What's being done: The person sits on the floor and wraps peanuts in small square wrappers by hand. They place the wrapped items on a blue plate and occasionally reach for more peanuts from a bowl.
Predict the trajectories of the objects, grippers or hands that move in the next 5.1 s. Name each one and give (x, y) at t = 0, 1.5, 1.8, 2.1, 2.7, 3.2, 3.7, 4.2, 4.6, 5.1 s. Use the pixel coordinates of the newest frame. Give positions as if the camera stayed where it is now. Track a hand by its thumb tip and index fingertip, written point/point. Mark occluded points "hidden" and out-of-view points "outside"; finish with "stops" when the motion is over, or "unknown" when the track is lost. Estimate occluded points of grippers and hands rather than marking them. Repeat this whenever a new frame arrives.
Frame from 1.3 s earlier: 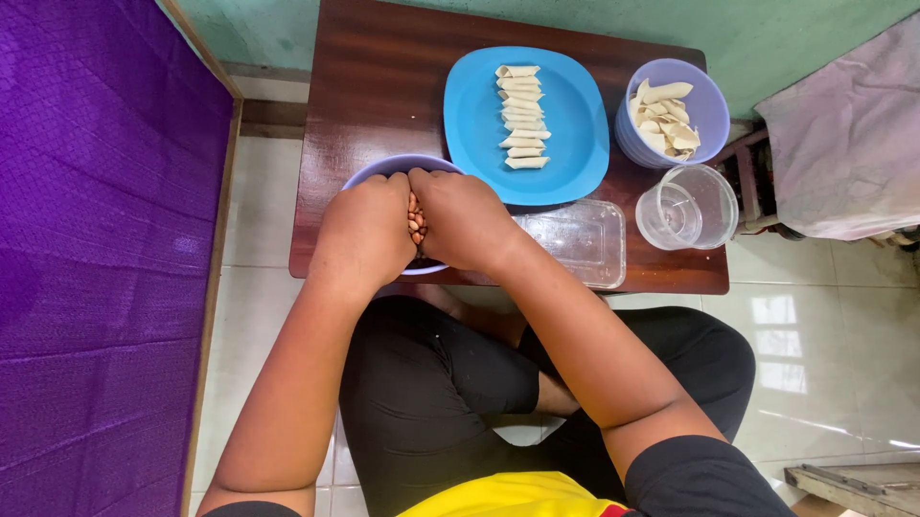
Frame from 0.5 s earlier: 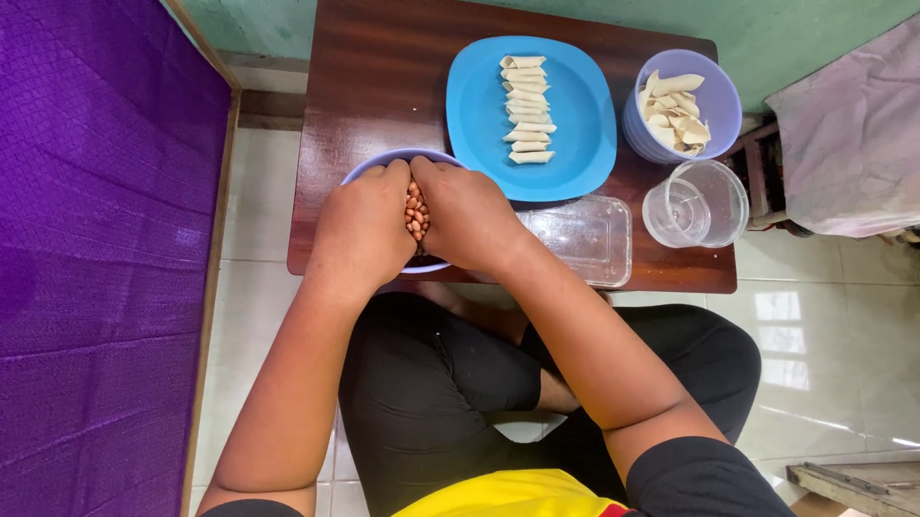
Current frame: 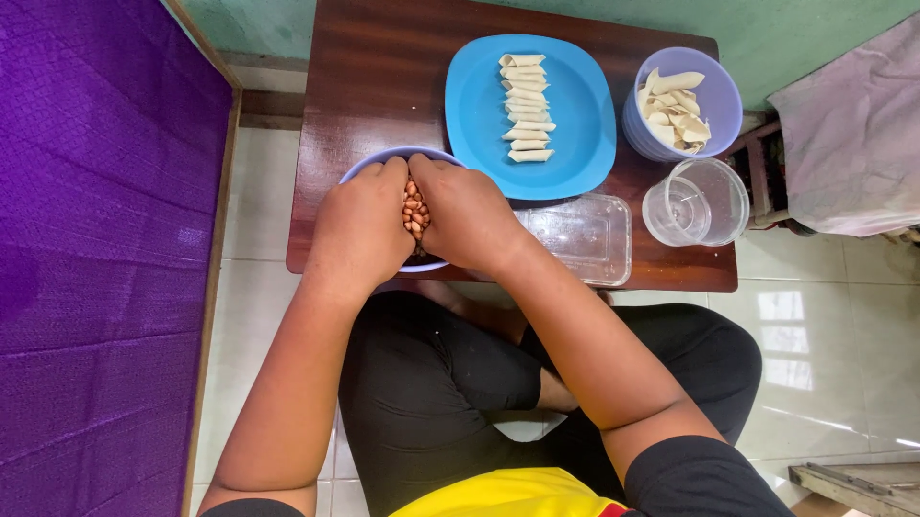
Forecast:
left hand: (395, 220)/(399, 192) (391, 217)/(403, 191) (389, 217)/(404, 201) (390, 239)/(401, 217) (395, 239)/(399, 214) (376, 231)/(389, 224) (395, 267)/(386, 258) (395, 266)/(393, 209) (396, 242)/(394, 213) (393, 240)/(390, 204)
right hand: (421, 215)/(419, 191) (426, 217)/(411, 180) (435, 212)/(417, 177) (449, 239)/(424, 193) (447, 244)/(436, 215) (443, 221)/(441, 209) (439, 252)/(440, 239) (429, 252)/(434, 206) (435, 216)/(429, 199) (426, 225)/(433, 211)

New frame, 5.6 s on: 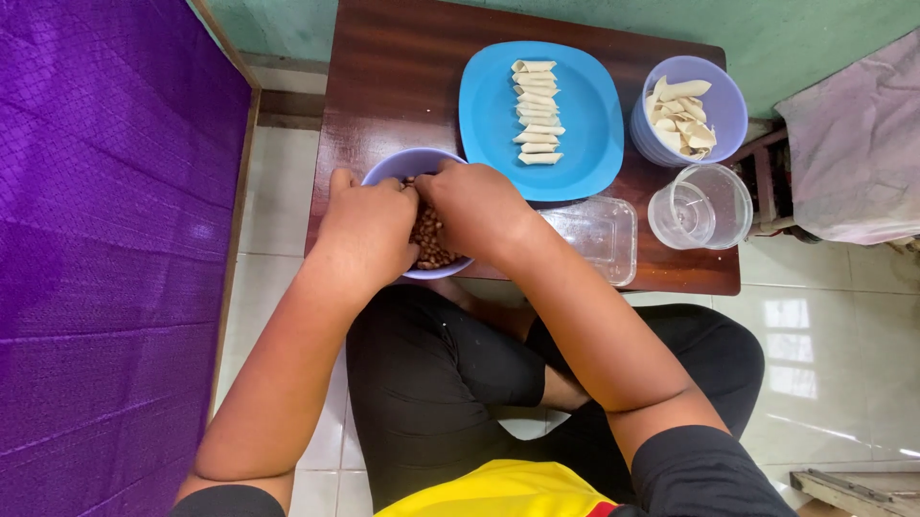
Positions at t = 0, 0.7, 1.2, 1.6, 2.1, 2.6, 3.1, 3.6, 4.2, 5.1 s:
left hand: (404, 243)/(402, 206) (415, 254)/(406, 227) (405, 240)/(405, 210) (400, 260)/(401, 248) (398, 262)/(399, 242) (415, 260)/(411, 245) (470, 277)/(474, 252) (651, 302)/(668, 265) (703, 219)/(716, 187) (696, 181)/(682, 159)
right hand: (447, 226)/(430, 197) (441, 244)/(448, 227) (449, 223)/(431, 197) (446, 257)/(446, 246) (443, 249)/(439, 237) (450, 241)/(450, 241) (491, 275)/(495, 274) (678, 286)/(680, 281) (781, 208)/(784, 185) (736, 223)/(729, 173)

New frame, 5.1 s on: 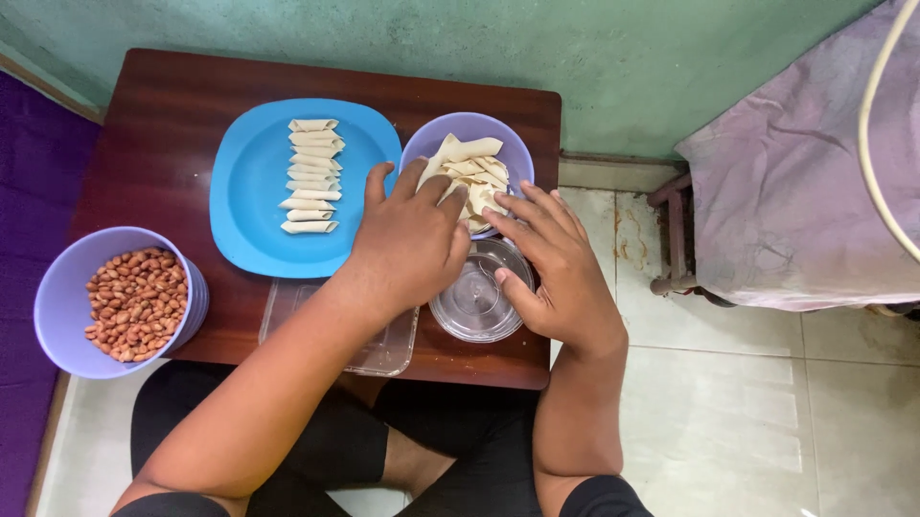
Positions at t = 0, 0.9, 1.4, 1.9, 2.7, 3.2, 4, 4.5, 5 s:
square dough wrapper: hidden hidden (488, 295) (451, 318) (450, 315) (450, 320) (454, 329) (459, 313) (451, 314)
left hand: (460, 222)/(461, 195) (453, 204)/(461, 203) (464, 289)/(461, 275) (438, 319)/(438, 301) (434, 334)/(430, 300) (430, 333)/(428, 299) (433, 337)/(430, 286) (441, 324)/(432, 289) (436, 318)/(426, 291)
right hand: (498, 271)/(482, 214) (503, 261)/(511, 205) (525, 328)/(522, 252) (469, 318)/(473, 292) (469, 311)/(479, 295) (466, 309)/(474, 294) (467, 308)/(470, 295) (480, 301)/(482, 290) (473, 303)/(478, 294)

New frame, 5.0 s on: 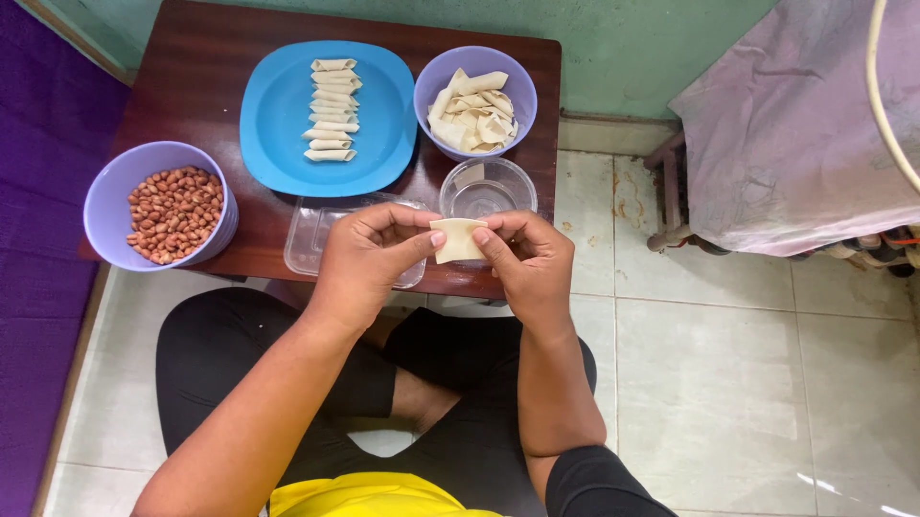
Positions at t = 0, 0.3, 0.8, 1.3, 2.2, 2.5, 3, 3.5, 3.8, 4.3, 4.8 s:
square dough wrapper: (459, 240) (456, 228) (463, 215) (464, 220) (460, 227) (458, 232) (460, 226) (478, 238) (481, 247) (485, 254) (476, 255)
left hand: (445, 239)/(437, 218) (443, 238)/(435, 220) (446, 243)/(446, 220) (444, 244)/(444, 218) (453, 252)/(465, 220) (449, 249)/(462, 211) (446, 243)/(456, 192) (463, 253)/(452, 192) (471, 259)/(466, 224) (474, 263)/(473, 257) (464, 254)/(467, 246)
right hand: (478, 231)/(483, 224) (479, 233)/(480, 224) (481, 235)/(484, 225) (478, 239)/(483, 211) (476, 252)/(485, 207) (473, 254)/(482, 208) (458, 264)/(485, 183) (520, 229)/(497, 260) (521, 226)/(494, 261) (520, 231)/(491, 260) (511, 238)/(494, 263)

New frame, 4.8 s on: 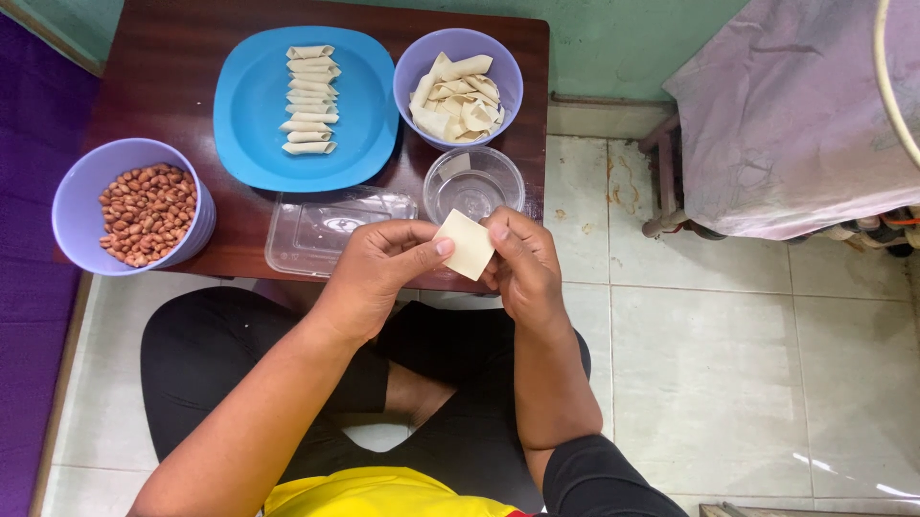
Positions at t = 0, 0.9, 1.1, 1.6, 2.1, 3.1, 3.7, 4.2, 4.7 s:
square dough wrapper: (466, 244) (455, 252) (451, 255) (448, 257) (450, 263) (455, 250) (441, 256) (456, 278) (475, 323)
left hand: (452, 243)/(455, 235) (445, 243)/(447, 232) (443, 243)/(445, 234) (443, 245)/(447, 237) (447, 252)/(450, 244) (432, 236)/(434, 233) (425, 242)/(425, 245) (440, 272)/(440, 280) (464, 343)/(459, 343)
right hand: (501, 225)/(485, 252) (476, 234)/(472, 249) (468, 239)/(468, 258) (466, 241)/(468, 255) (473, 235)/(469, 253) (463, 242)/(467, 256) (458, 270)/(478, 295) (478, 287)/(484, 313) (496, 347)/(494, 370)

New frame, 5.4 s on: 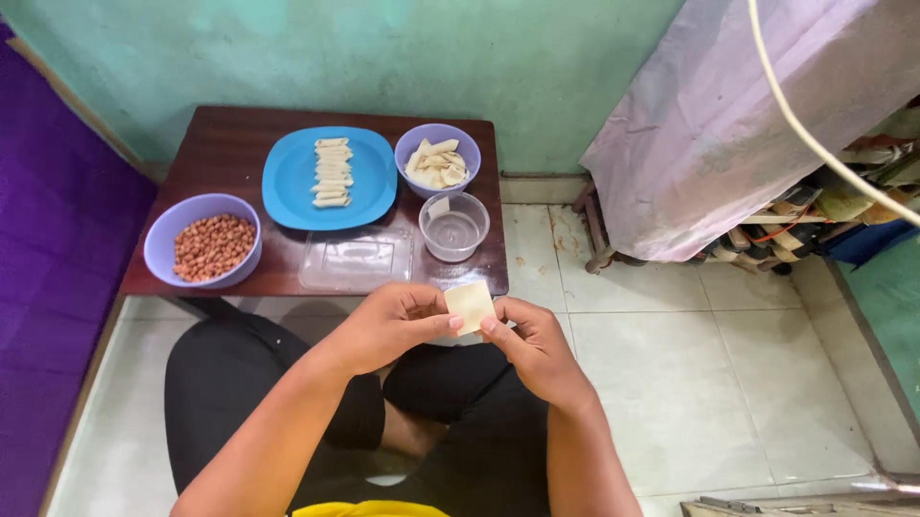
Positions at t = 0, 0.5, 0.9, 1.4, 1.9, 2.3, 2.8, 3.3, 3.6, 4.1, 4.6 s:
square dough wrapper: (470, 306) (433, 214) (405, 219) (399, 232) (401, 232) (404, 232) (401, 242) (395, 248) (395, 251) (394, 253) (395, 258)
left hand: (456, 321)/(454, 330) (422, 234)/(417, 241) (394, 230)/(392, 243) (394, 243)/(387, 253) (395, 243)/(388, 257) (397, 248)/(391, 263) (386, 236)/(391, 238) (380, 238)/(381, 247) (382, 238)/(383, 251) (384, 241)/(388, 251) (391, 246)/(390, 253)
right hand: (483, 316)/(487, 341) (438, 216)/(442, 240) (406, 229)/(411, 249) (407, 238)/(417, 255) (412, 242)/(416, 256) (416, 238)/(418, 251) (408, 247)/(412, 259) (402, 251)/(409, 260) stops

